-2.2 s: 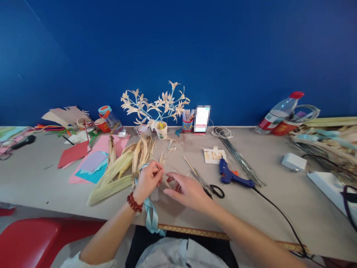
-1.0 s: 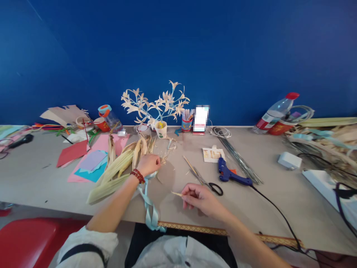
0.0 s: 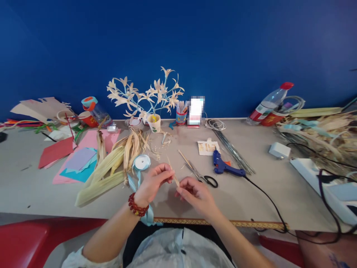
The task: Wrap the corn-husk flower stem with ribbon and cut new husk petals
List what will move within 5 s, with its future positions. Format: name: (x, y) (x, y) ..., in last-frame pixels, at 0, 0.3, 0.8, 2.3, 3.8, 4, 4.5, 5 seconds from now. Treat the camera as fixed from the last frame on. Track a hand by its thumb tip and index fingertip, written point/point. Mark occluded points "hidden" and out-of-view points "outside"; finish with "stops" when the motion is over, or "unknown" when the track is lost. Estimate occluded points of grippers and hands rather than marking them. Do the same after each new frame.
black-handled scissors: (201, 177) (201, 177) (200, 178) (192, 191) (183, 193) (183, 193) (186, 188) (181, 192)
small corn-husk petal strip: (173, 174) (174, 175) (172, 173) (174, 166) (171, 174) (172, 174) (172, 175) (171, 171)
left hand: (173, 172)/(171, 176) (177, 179)/(175, 182) (177, 177)/(175, 183) (175, 173)/(177, 182) (170, 173)/(172, 183) (171, 174)/(173, 183) (173, 173)/(173, 182) (170, 170)/(170, 172)
right hand: (178, 188)/(179, 191) (178, 186)/(180, 192) (198, 182)/(198, 182) (191, 200)/(197, 201) (179, 203)/(187, 204) (179, 201)/(188, 204) (183, 193)/(189, 197) (182, 204)/(185, 204)

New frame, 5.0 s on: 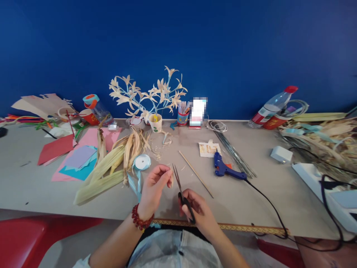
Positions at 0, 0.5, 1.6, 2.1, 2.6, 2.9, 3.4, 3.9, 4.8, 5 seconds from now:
black-handled scissors: (182, 194) (180, 198) (184, 193) (190, 176) (192, 172) (180, 195) (179, 193) (179, 193) (191, 178) (190, 177)
small corn-husk petal strip: (171, 172) (173, 173) (172, 174) (173, 183) (177, 182) (172, 171) (174, 177) (173, 178) (176, 181) (177, 184)
left hand: (171, 171)/(171, 173) (170, 171)/(170, 172) (169, 170)/(169, 174) (168, 176)/(170, 172) (173, 184)/(171, 190) (170, 176)/(172, 181) (172, 178)/(174, 184) stops
right hand: (182, 206)/(185, 206) (182, 209)/(182, 210) (177, 203)/(186, 204) (176, 192)/(187, 186) (181, 183)/(189, 181) (178, 206)/(182, 206) (176, 204)/(183, 204) (175, 204)/(184, 205) (177, 191)/(185, 185) (176, 192)/(184, 183)

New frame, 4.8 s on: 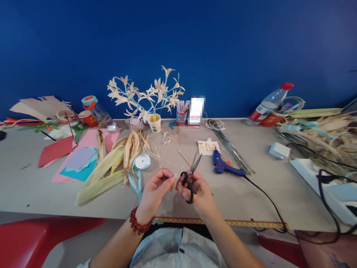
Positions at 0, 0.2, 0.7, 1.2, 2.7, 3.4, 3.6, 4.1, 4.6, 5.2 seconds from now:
black-handled scissors: (190, 176) (189, 175) (191, 175) (182, 194) (187, 185) (180, 185) stops
small corn-husk petal strip: (175, 179) (176, 181) (173, 182) (170, 175) (175, 175) (179, 172) (181, 168) (178, 164) stops
left hand: (174, 177)/(173, 180) (174, 176)/(173, 181) (168, 176)/(168, 181) (167, 172)/(168, 178) (172, 172)/(169, 174) (178, 172)/(182, 160) (179, 170)/(183, 160) (177, 165)/(177, 169) (169, 165)/(171, 167) (168, 161)/(171, 164)
right hand: (177, 189)/(184, 182) (175, 189)/(183, 181) (178, 188)/(185, 184) (181, 206)/(186, 203) (193, 190)/(194, 186) (184, 172)/(179, 169) (181, 168)/(178, 169) (180, 164)/(182, 166) (182, 162)/(183, 164) (185, 161)/(185, 165)

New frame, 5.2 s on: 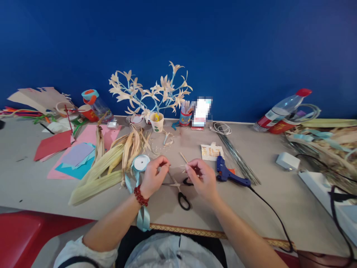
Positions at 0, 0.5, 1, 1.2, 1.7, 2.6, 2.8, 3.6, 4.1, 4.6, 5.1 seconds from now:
left hand: (170, 165)/(172, 169) (169, 166)/(172, 168) (173, 168)/(176, 168) (176, 169)/(177, 174) (175, 168)/(176, 173) (175, 168)/(177, 172) (175, 171)/(177, 173) stops

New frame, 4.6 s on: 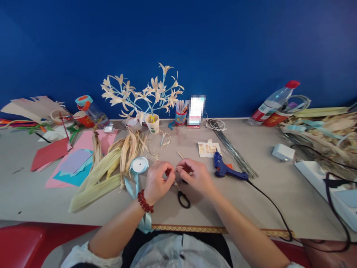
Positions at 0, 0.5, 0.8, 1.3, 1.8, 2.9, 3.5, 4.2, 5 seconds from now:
left hand: (171, 170)/(172, 174) (172, 170)/(172, 174) (170, 170)/(171, 173) (172, 170)/(174, 172) (167, 167)/(169, 167) (172, 170)/(173, 173) (171, 171)/(172, 175) (171, 171)/(172, 175) (173, 171)/(175, 173)

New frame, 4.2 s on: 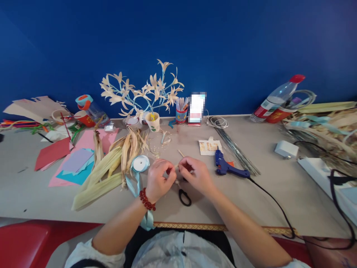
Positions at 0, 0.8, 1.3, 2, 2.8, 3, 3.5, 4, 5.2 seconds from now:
small corn-husk petal strip: (177, 168) (178, 167) (177, 167) (177, 166) (178, 165) (178, 167) (177, 165) (171, 164) (168, 163)
left hand: (172, 169)/(173, 173) (174, 170)/(176, 171) (171, 168)/(173, 173) (170, 166)/(172, 168) (173, 168)/(176, 169) (173, 169)/(179, 167) (177, 168)/(177, 169) (171, 164)/(170, 165) (168, 165)/(167, 166)
right hand: (182, 167)/(182, 169) (181, 168)/(180, 171) (183, 168)/(182, 171) (184, 166)/(183, 168) (185, 161)/(184, 168) (181, 166)/(182, 173) (179, 169)/(182, 171) (184, 165)/(187, 168) (180, 194)/(190, 192)

